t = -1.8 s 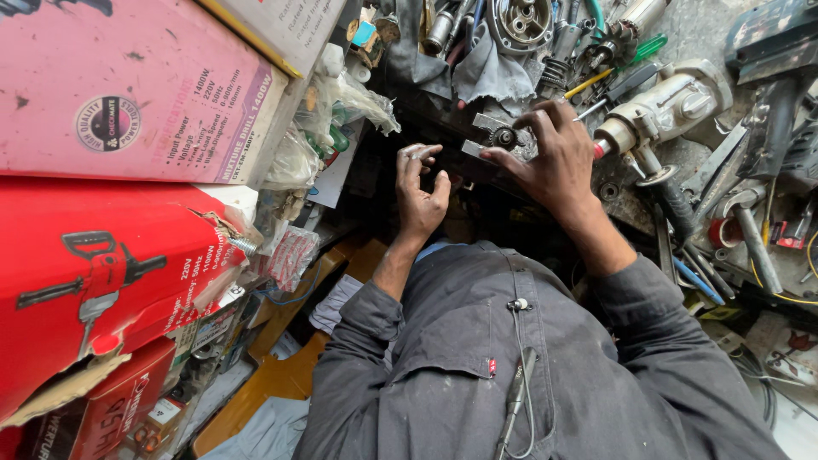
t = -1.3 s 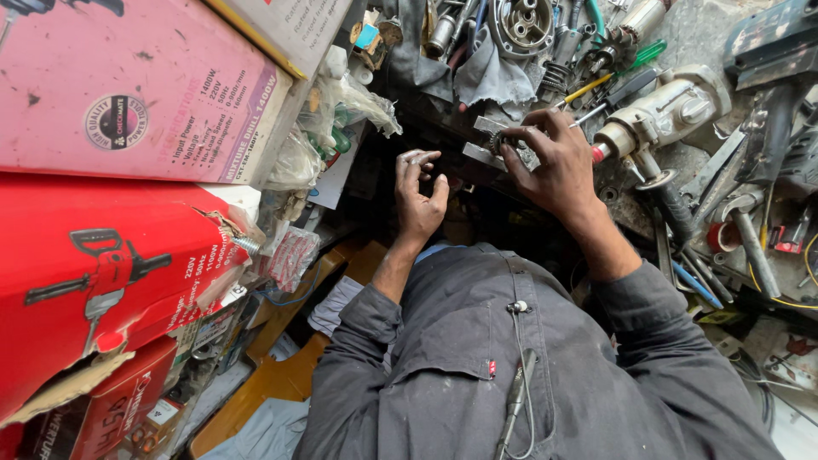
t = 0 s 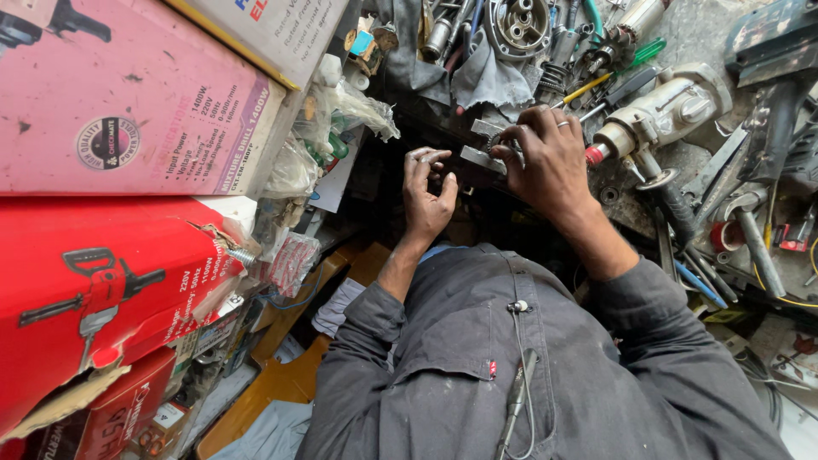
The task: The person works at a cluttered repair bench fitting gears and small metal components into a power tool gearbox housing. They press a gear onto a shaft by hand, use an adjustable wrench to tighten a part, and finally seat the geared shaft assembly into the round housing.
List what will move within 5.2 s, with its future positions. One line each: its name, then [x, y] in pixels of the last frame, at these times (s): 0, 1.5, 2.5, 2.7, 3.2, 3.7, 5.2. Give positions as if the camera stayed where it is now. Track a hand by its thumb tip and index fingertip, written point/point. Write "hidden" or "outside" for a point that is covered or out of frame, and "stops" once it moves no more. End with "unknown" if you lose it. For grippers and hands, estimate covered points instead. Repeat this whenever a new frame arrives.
large adjustable wrench: [665, 249] [665, 249] [643, 262] [638, 276] [642, 224] [595, 137] [573, 97]
left hand: [450, 176]/[449, 153] [411, 89]/[417, 87] [467, 132]/[474, 107] [471, 137]/[475, 120] [505, 155]/[498, 135] [510, 164]/[495, 126] [525, 151]/[500, 109]
right hand: [494, 152]/[507, 138] [689, 222]/[699, 219] [631, 265]/[643, 273] [625, 282]/[634, 293] [617, 225]/[627, 229] [569, 152]/[582, 133] [560, 106]/[574, 85]

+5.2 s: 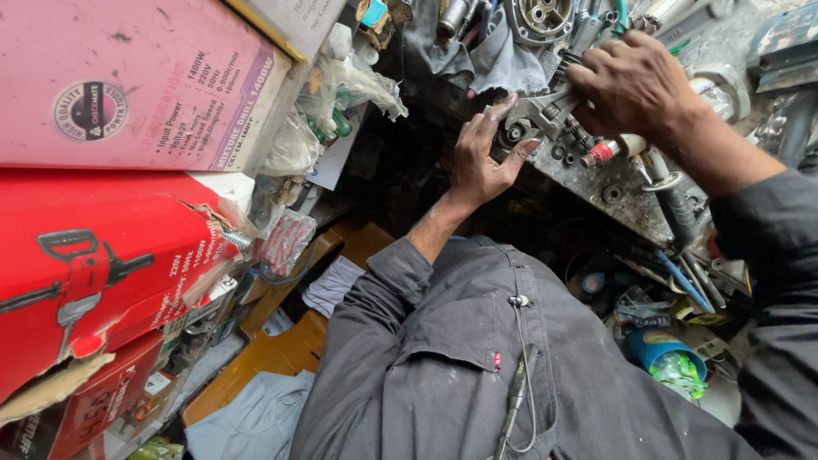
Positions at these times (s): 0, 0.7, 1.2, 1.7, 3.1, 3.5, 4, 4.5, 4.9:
large adjustable wrench: [591, 89] [604, 121] [606, 127] [599, 154] [554, 193] [535, 207] [516, 216] [531, 216] [592, 199]
left hand: [536, 143]/[514, 96] [545, 152]/[525, 97] [541, 149]/[525, 99] [533, 147]/[527, 103] [523, 144]/[495, 104] [513, 146]/[495, 108] [502, 151]/[499, 115] [519, 153]/[498, 105] [524, 163]/[503, 99]
right hand: [575, 98]/[592, 77] [557, 146]/[589, 120] [594, 139]/[632, 125] [611, 171]/[659, 186] [570, 221]/[566, 240] [544, 233]/[538, 254] [520, 242]/[511, 260] [548, 230]/[517, 235] [600, 211]/[595, 228]

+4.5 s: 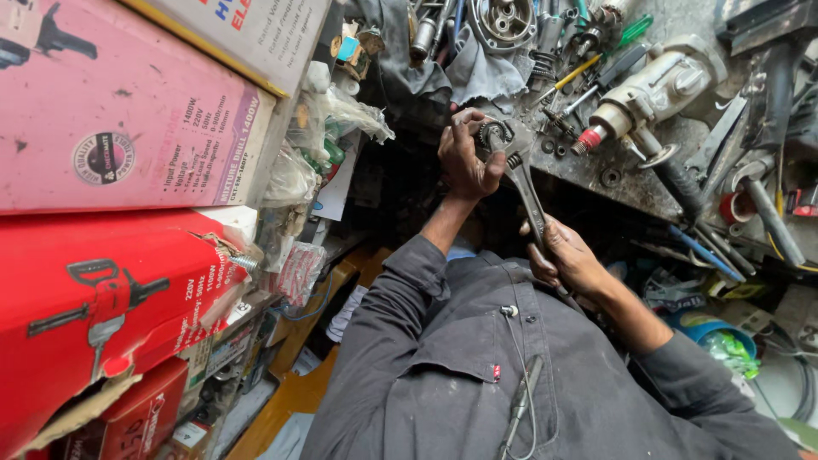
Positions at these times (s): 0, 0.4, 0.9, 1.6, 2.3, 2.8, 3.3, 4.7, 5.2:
large adjustable wrench: [533, 211] [592, 185] [578, 129] [570, 132] [575, 132] [573, 131] [579, 134] [574, 151] [573, 157]
left hand: [507, 151]/[480, 111] [513, 159]/[483, 104] [535, 149]/[504, 100] [532, 140]/[495, 102] [535, 138]/[500, 101] [536, 138]/[499, 102] [532, 137]/[499, 100] [525, 140]/[488, 108] [524, 141]/[488, 110]
right hand: [552, 221]/[523, 231] [601, 195]/[601, 214] [595, 132]/[604, 146] [572, 131]/[578, 133] [574, 130]/[586, 136] [574, 129]/[585, 130] [579, 152]/[632, 142] [574, 165]/[620, 172] [577, 175]/[618, 183]

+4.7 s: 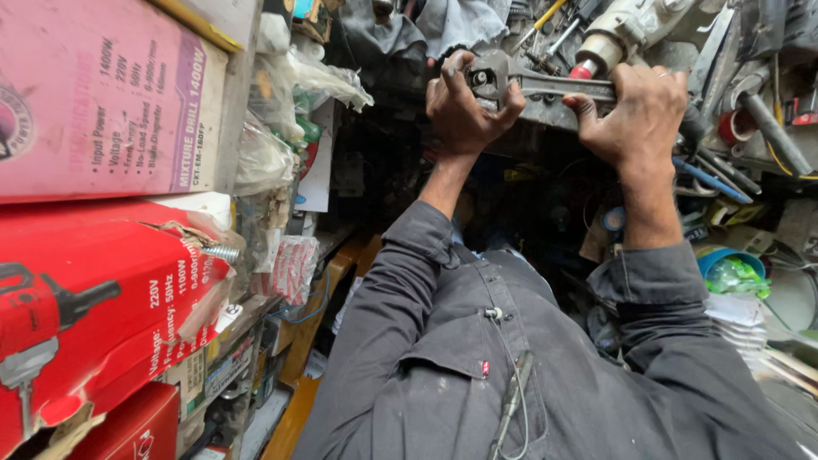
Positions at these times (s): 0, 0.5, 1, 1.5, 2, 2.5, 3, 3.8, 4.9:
large adjustable wrench: [567, 87] [569, 94] [565, 105] [567, 86] [578, 41] [424, 18] outside [391, 19] [391, 19]
left hand: [514, 83]/[469, 54] [513, 85]/[469, 56] [510, 86]/[471, 58] [532, 99]/[463, 52] [500, 82]/[460, 59] [449, 40]/[452, 35] [363, 2]/outside [480, 79]/[461, 36] [483, 108]/[482, 59]
right hand: [568, 105]/[617, 105] [572, 116]/[616, 117] [570, 119]/[614, 129] [565, 105]/[624, 105] [596, 77]/[605, 79] [517, 155]/[507, 117] [601, 153]/[607, 141] [584, 149]/[587, 136] [565, 126]/[567, 111]

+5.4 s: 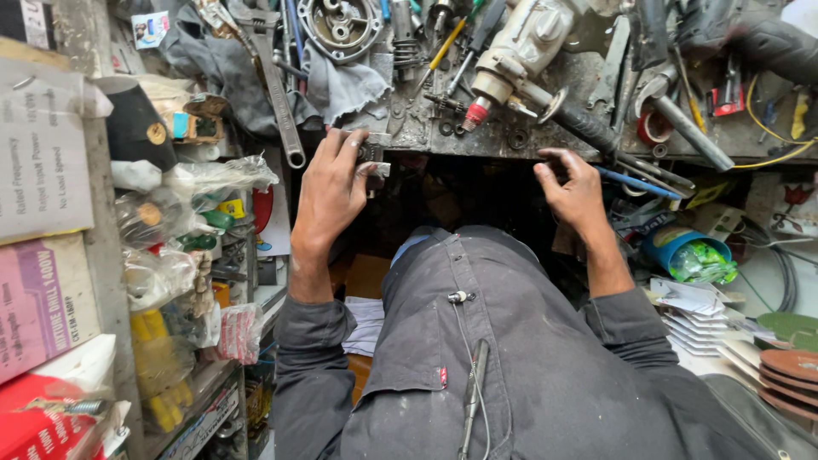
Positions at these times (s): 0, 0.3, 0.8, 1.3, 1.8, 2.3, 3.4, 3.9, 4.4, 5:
flat file with yellow handle: [691, 97] [691, 97] [703, 102] [510, 176] [418, 188] [418, 189] [415, 191] [408, 191] [392, 183] [393, 188]
right hand: [539, 165]/[544, 152] [684, 130]/[683, 115] [686, 110]/[692, 104] [526, 183]/[523, 175] [427, 189]/[425, 184] [422, 189]/[420, 185] [416, 191]/[415, 187] [408, 190]/[408, 186] [381, 183]/[380, 181] [372, 189]/[373, 187]

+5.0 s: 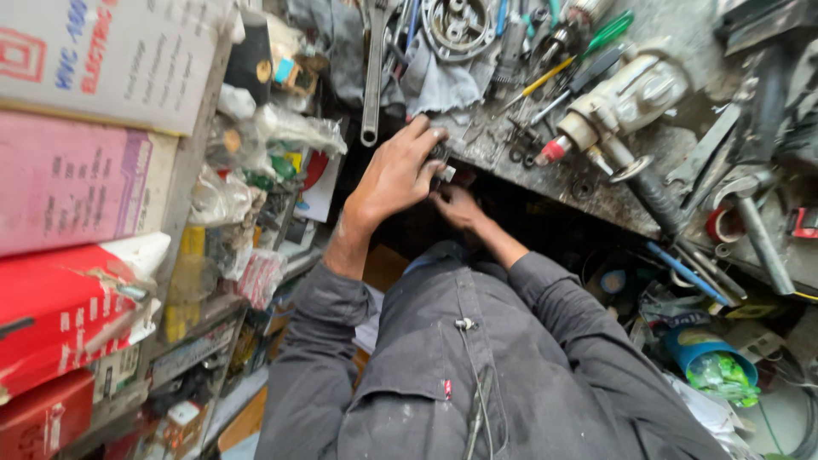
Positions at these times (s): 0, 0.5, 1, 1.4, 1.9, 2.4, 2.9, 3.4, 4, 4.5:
steel geared shaft assembly: [438, 148] [436, 152] [434, 144] [437, 142] [503, 115] [564, 111] [651, 118] [694, 140] [677, 157] [674, 180]
flat file with yellow handle: [442, 195] [441, 197] [457, 227] [406, 182] [440, 198] [606, 236] outside [814, 231] [800, 223] [800, 223]
left hand: [439, 166]/[442, 134] [441, 167]/[445, 135] [436, 160]/[444, 126] [434, 157]/[440, 126] [493, 129]/[501, 89] [544, 127]/[554, 85] [631, 148]/[640, 100] [674, 181]/[678, 119] [636, 196]/[643, 136] [633, 213]/[658, 153]
right hand: [422, 190]/[423, 188] [441, 199]/[459, 214] [448, 216]/[431, 236] [354, 166]/[348, 174] [442, 196]/[455, 198] [579, 243]/[583, 254] [801, 270]/[810, 269] [779, 247]/[786, 243] [797, 247]/[811, 241] [723, 220]/[746, 169]

